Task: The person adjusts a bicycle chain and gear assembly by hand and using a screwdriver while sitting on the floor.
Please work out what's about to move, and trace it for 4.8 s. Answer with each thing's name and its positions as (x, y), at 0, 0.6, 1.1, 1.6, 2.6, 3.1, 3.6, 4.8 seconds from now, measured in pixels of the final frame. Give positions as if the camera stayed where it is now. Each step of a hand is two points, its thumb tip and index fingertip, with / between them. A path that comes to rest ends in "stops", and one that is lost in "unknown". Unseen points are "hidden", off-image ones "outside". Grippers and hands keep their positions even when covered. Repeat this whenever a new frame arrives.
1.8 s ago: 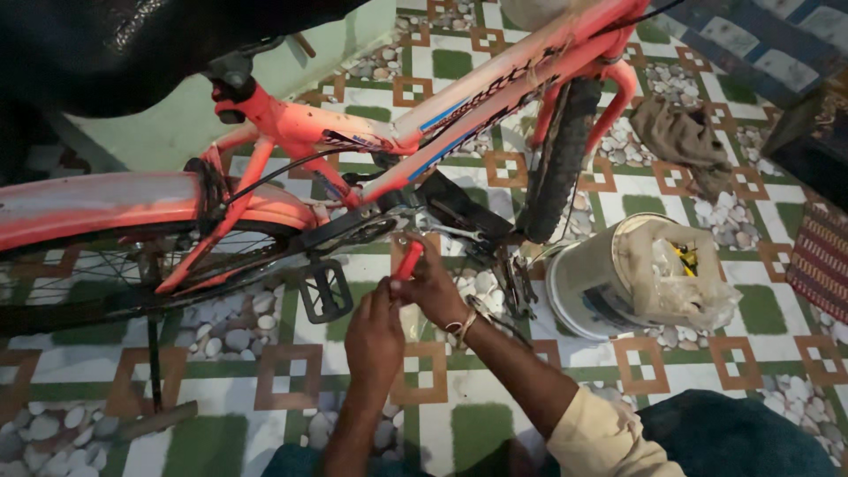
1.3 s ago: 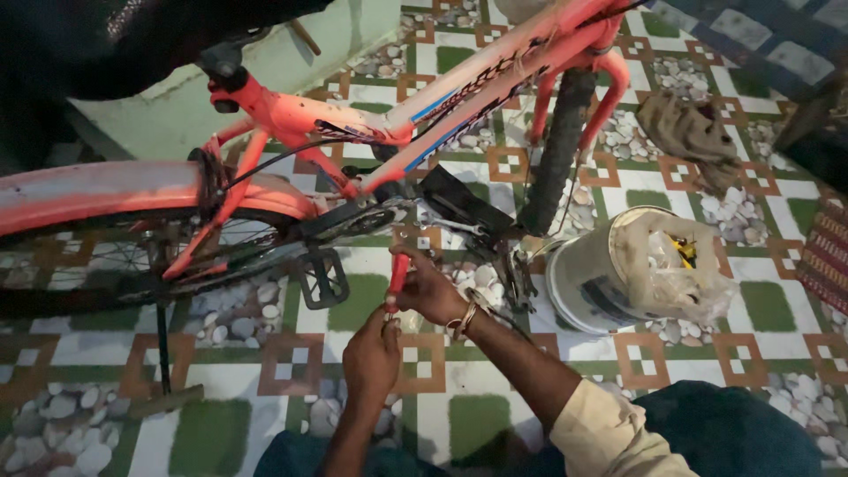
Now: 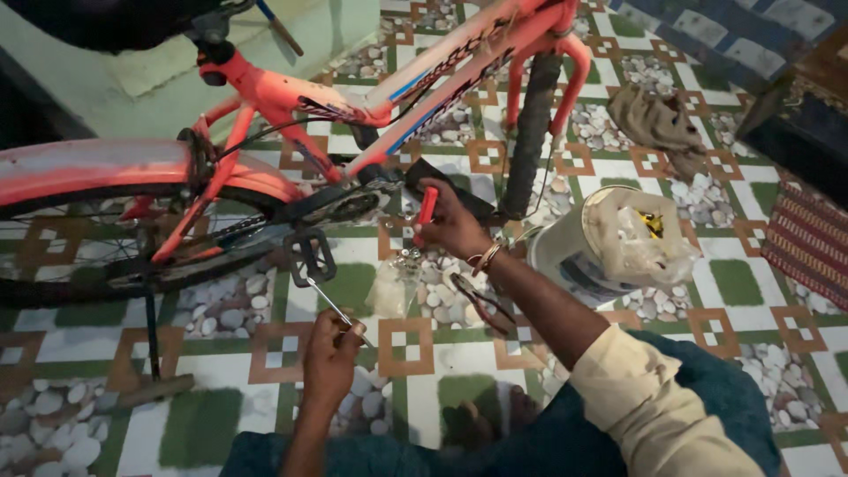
red screwdriver handle: (425, 211) (527, 187) (471, 210) (427, 184) (412, 166) (409, 179) (406, 176) (417, 139)
metal screwdriver shaft: (338, 310) (339, 279) (332, 219) (388, 217) (365, 189) (321, 188) (321, 193) (382, 176)
left hand: (359, 331)/(351, 316) (352, 301)/(344, 288) (346, 253)/(342, 244) (391, 216)/(392, 210) (371, 192)/(367, 187) (323, 180)/(316, 179) (327, 189)/(317, 184) (381, 194)/(380, 187)
right hand: (418, 230)/(422, 183) (525, 214)/(506, 171) (474, 229)/(455, 195) (425, 187)/(416, 181) (422, 154)/(418, 137) (426, 165)/(425, 161) (422, 165)/(422, 159) (413, 148)/(423, 108)

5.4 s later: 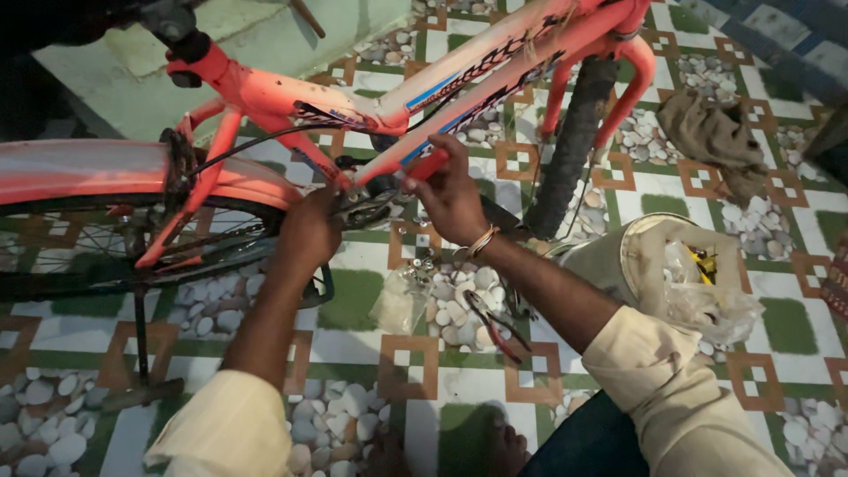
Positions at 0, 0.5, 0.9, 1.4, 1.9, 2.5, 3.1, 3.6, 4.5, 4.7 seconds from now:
red screwdriver handle: (425, 166) (426, 187) hidden hidden hidden (394, 188) (426, 191) (434, 225) (448, 289) (448, 289)
metal screwdriver shaft: (371, 193) (372, 199) hidden hidden hidden hidden (387, 201) (418, 240) (476, 312) (476, 312)
left hand: (342, 205)/(342, 186) (352, 217)/(342, 197) (352, 219)/(342, 199) (354, 203)/(344, 202) (355, 196)/(353, 195) (354, 199)/(354, 175) (360, 202)/(354, 184) (359, 202)/(360, 177) (346, 205)/(344, 185) (348, 204)/(335, 176)
right hand: (412, 185)/(434, 139) (422, 204)/(420, 176) (386, 214)/(379, 180) (386, 214)/(380, 200) (387, 213)/(380, 195) (381, 197)/(377, 182) (414, 198)/(417, 186) (439, 298)/(425, 281) (408, 206)/(403, 181) (404, 206)/(403, 181)

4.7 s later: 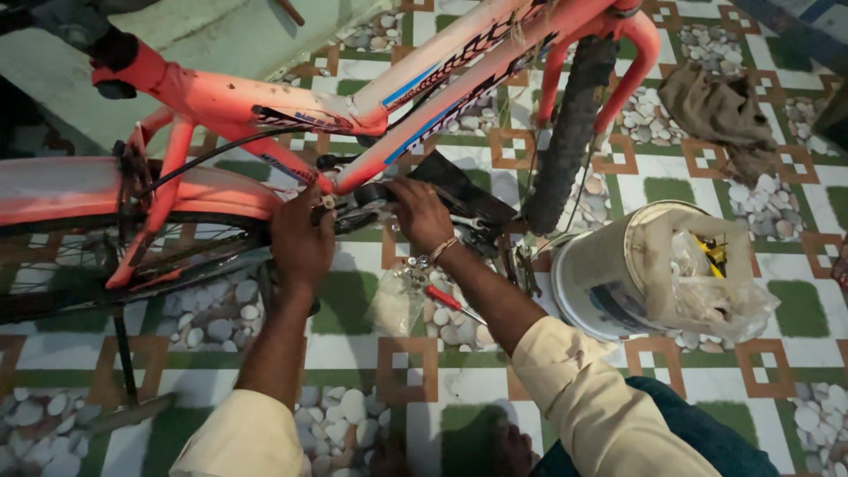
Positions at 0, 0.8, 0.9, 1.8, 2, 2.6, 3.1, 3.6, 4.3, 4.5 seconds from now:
left hand: (331, 212)/(314, 183) (353, 205)/(338, 187) (354, 207)/(340, 187) (335, 211)/(331, 194) (333, 214)/(324, 193) (337, 215)/(336, 193) stops
right hand: (393, 208)/(389, 182) (393, 211)/(386, 185) (390, 211)/(384, 182) (368, 217)/(351, 194) (361, 214)/(352, 194) (349, 206)/(355, 197) (355, 202)/(357, 196) (354, 210)/(349, 192) (361, 198)/(359, 190) (365, 205)/(363, 190)

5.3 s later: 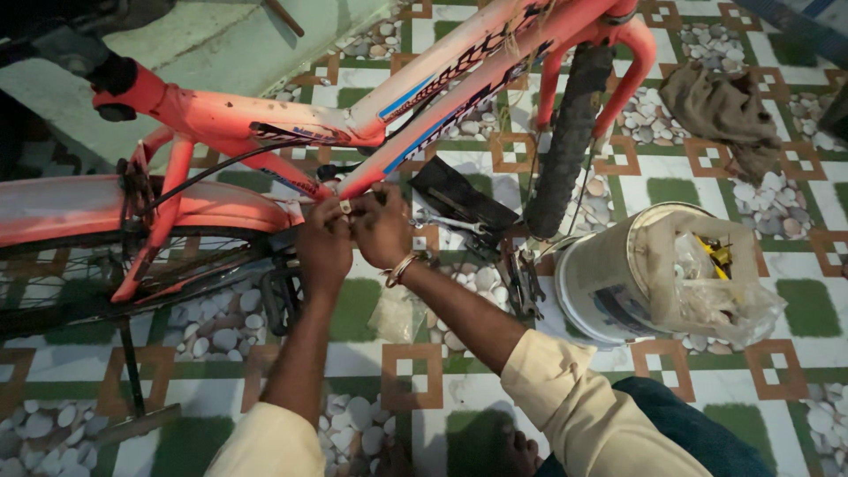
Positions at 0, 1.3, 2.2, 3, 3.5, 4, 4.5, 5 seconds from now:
left hand: (340, 215)/(337, 199) (338, 211)/(336, 210) (335, 246)/(324, 206) (340, 254)/(324, 202) (335, 251)/(321, 202) stops
right hand: (355, 221)/(354, 206) (364, 223)/(356, 210) (421, 237)/(419, 229) (418, 350)/(412, 341) (449, 298)/(448, 293) (430, 322)/(421, 304) (431, 295)/(430, 291) (428, 296)/(425, 288)

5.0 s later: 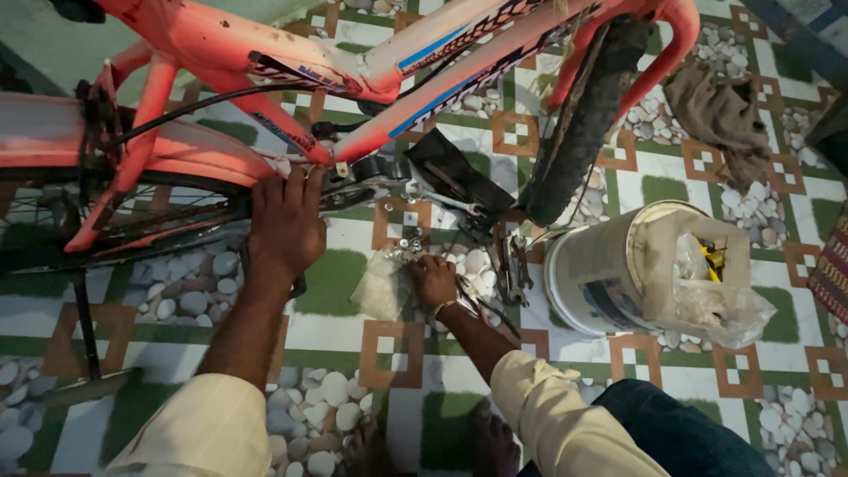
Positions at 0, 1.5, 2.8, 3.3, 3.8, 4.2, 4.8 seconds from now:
small metal screw: hidden (419, 270) (380, 195) (343, 172) hidden hidden hidden
right hand: (413, 276)/(410, 269) (424, 264)/(425, 259) (390, 204)/(390, 193) (356, 179)/(353, 172) stops

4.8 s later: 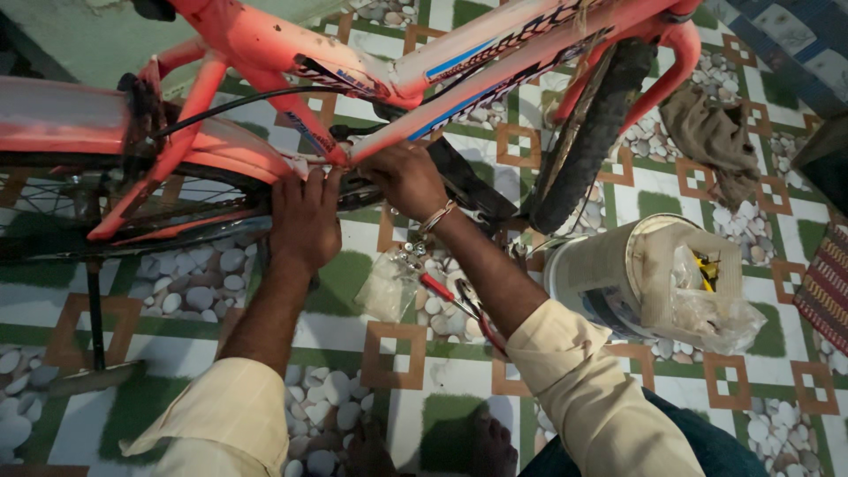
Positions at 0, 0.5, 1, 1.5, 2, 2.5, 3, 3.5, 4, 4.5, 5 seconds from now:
left hand: (331, 213)/(334, 168) (330, 212)/(331, 168) (329, 208)/(335, 163) (330, 211)/(334, 165) (330, 214)/(334, 164) (331, 217)/(334, 167) (331, 218)/(334, 168) (394, 252)/(393, 239) (386, 251)/(382, 257) (380, 247)/(376, 253) (378, 247)/(374, 253)
right hand: (369, 176)/(366, 167) (377, 161)/(378, 155) (459, 243)/(459, 245) (454, 267)/(455, 260) (423, 276)/(437, 263) (422, 254)/(427, 252) (418, 257)/(425, 246) (400, 240)/(398, 246) (397, 249)/(391, 242) (390, 246)/(382, 240) (391, 246)/(383, 236)

